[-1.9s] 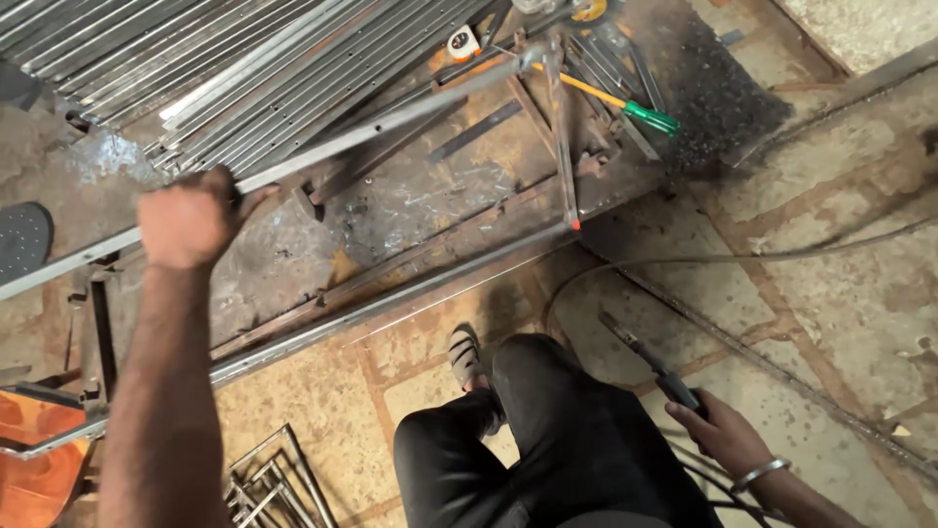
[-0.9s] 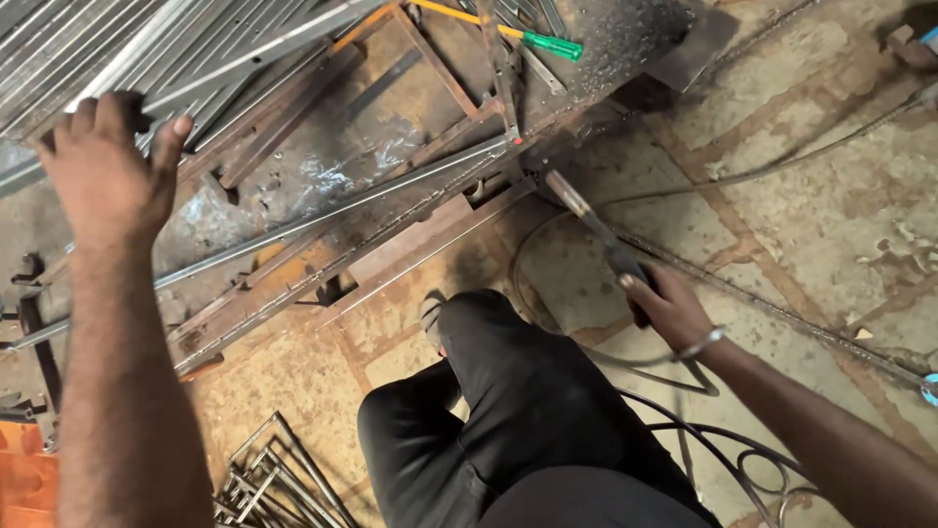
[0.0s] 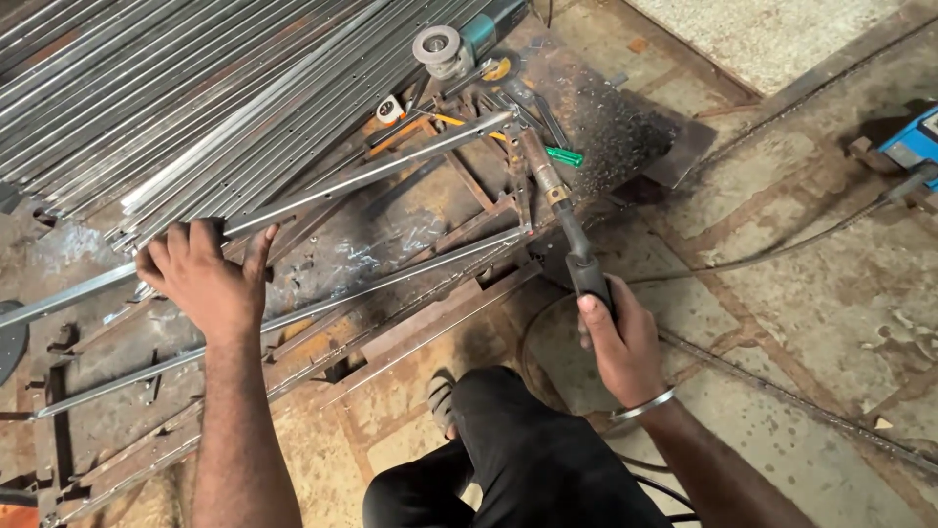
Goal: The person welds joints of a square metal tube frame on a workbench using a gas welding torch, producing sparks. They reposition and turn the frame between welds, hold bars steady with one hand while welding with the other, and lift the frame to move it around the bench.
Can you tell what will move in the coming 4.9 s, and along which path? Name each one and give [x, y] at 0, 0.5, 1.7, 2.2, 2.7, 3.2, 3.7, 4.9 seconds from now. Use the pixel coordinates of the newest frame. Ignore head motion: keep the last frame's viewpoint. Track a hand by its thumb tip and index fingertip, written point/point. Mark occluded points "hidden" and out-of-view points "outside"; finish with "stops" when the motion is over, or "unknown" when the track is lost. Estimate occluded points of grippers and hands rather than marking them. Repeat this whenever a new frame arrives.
welding torch: [576, 239] [567, 233] [570, 231] [566, 231] [565, 231] [567, 232] [566, 236] [608, 246]
left hand: [273, 232]/[222, 241] [272, 237]/[222, 245] [264, 235]/[214, 244] [265, 234]/[211, 245] [262, 233]/[209, 242] [261, 227]/[210, 234] [262, 228]/[215, 234] [242, 229]/[220, 248]
right hand: [586, 295]/[578, 289] [577, 288]/[575, 277] [577, 284]/[572, 274] [574, 283]/[571, 275] [571, 284]/[568, 277] [572, 284]/[568, 276] [572, 284]/[567, 276] [622, 298]/[617, 292]

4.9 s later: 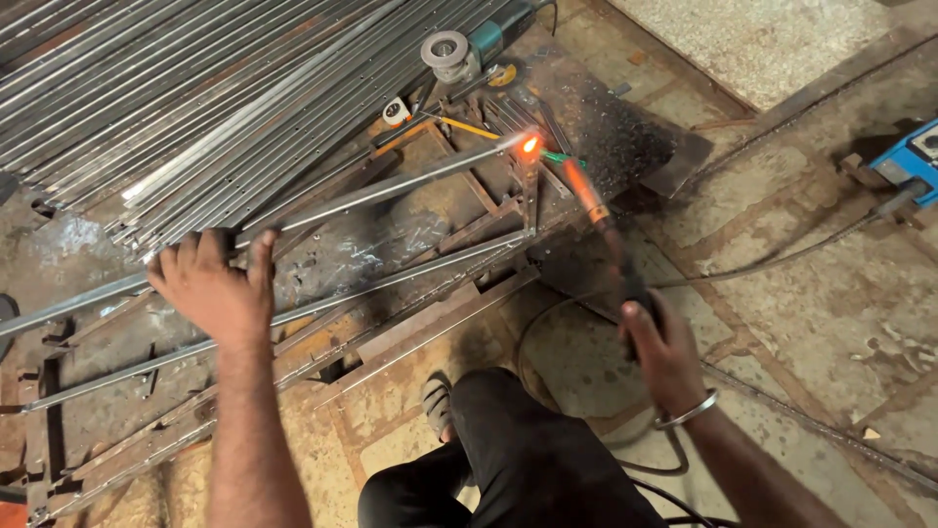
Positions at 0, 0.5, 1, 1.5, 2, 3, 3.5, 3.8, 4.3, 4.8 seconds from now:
welding torch: [616, 252] [747, 318] [736, 372] [733, 382] [724, 383] [731, 381] [726, 384] [729, 383] [726, 382] [736, 382]
rectangular steel tube frame: [281, 223] [320, 357] [337, 382] [341, 390] [347, 390] [348, 385] [348, 387] [345, 378] stops
left hand: [254, 231]/[231, 249] [331, 371]/[270, 379] [347, 398]/[293, 406] [361, 409]/[306, 415] [367, 408]/[310, 409] [368, 401]/[312, 409] [364, 395]/[309, 409] [359, 397]/[305, 405] stops
right hand: [630, 304]/[624, 298] [778, 367]/[753, 380] [782, 434]/[761, 438] [773, 437]/[761, 449] [765, 438]/[749, 439] [776, 439]/[750, 432] [770, 440]/[743, 430] [772, 440]/[745, 431] [769, 440]/[745, 429] [775, 436]/[743, 421]

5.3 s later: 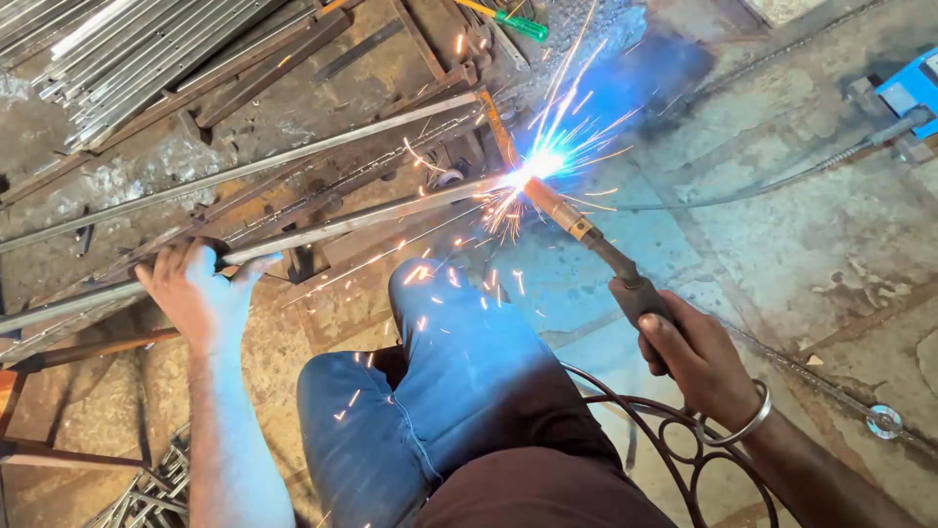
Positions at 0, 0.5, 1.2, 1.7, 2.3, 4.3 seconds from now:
welding torch: [624, 270] [628, 270] [639, 276] [620, 302] [631, 302] [631, 321]
rectangular steel tube frame: [264, 246] [265, 246] [237, 146] [177, 117] [109, 170] hidden
left hand: [275, 263]/[222, 268] [274, 266]/[219, 269] [234, 190]/[172, 192] [73, 113]/[28, 118] outside unknown
right hand: [646, 317]/[629, 310] [648, 316]/[634, 311] [653, 305]/[642, 302] [631, 322]/[644, 339] [646, 326]/[666, 343] [648, 345]/[666, 357]

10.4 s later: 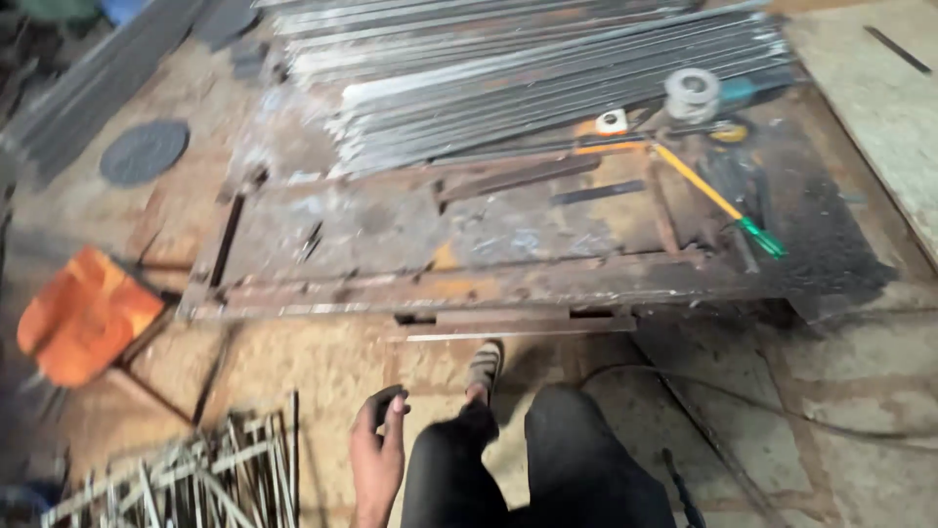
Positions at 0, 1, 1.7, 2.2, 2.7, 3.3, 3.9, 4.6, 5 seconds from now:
welding torch: hidden hidden hidden [637, 457] [638, 466] [644, 499] [630, 501] [643, 497] [644, 507]
rectangular tube frame with a rusty bar: hidden outside outside [454, 52] [425, 149] [414, 189] [400, 293] [396, 295] [402, 282]
left hand: [392, 400]/[393, 392] outside outside [361, 77]/[317, 58] [394, 167]/[346, 152] [380, 175]/[354, 174] [382, 302]/[367, 277] [367, 300]/[347, 273] [391, 294]/[368, 249]

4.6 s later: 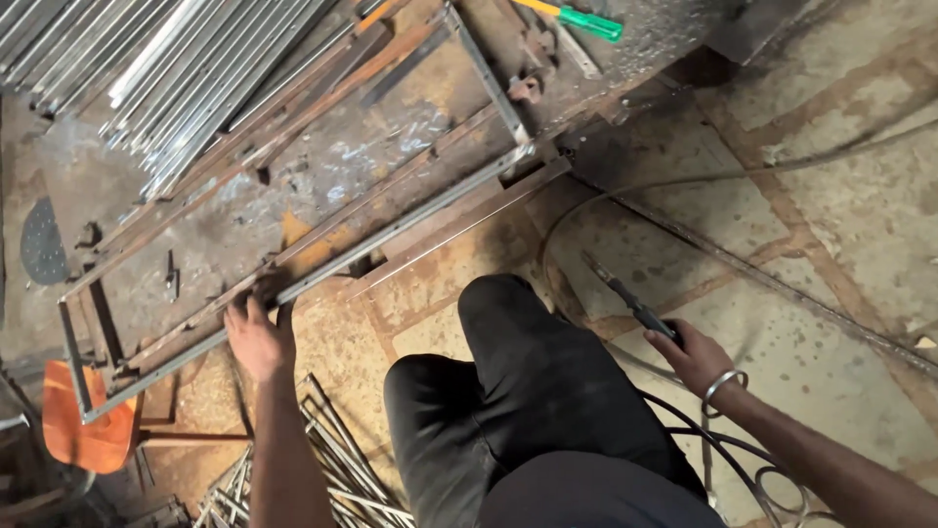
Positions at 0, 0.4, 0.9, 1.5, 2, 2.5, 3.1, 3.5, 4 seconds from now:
welding torch: [639, 309] [647, 315] [651, 334] [615, 315] [619, 303] [625, 301] [625, 296] [613, 277] [613, 267]
rectangular tube frame with a rusty bar: [315, 279] [304, 268] [259, 144] [191, 133] [199, 127] [217, 166] [215, 106] [258, 69] [375, 220]
left hand: [290, 302]/[253, 292] [300, 285]/[248, 260] [252, 160]/[216, 147] [159, 192]/[125, 201] [108, 173]/[117, 198] [149, 200]/[113, 225] [146, 172]/[103, 175] [223, 131]/[186, 118] [237, 87]/[201, 94]
right hand: [648, 334]/[665, 336] [658, 340]/[677, 353] [660, 362]/[676, 369] [621, 340]/[639, 343] [625, 333]/[642, 329] [632, 330]/[643, 328] [634, 328]/[640, 332] [626, 313]/[628, 317] [616, 301]/[621, 298]

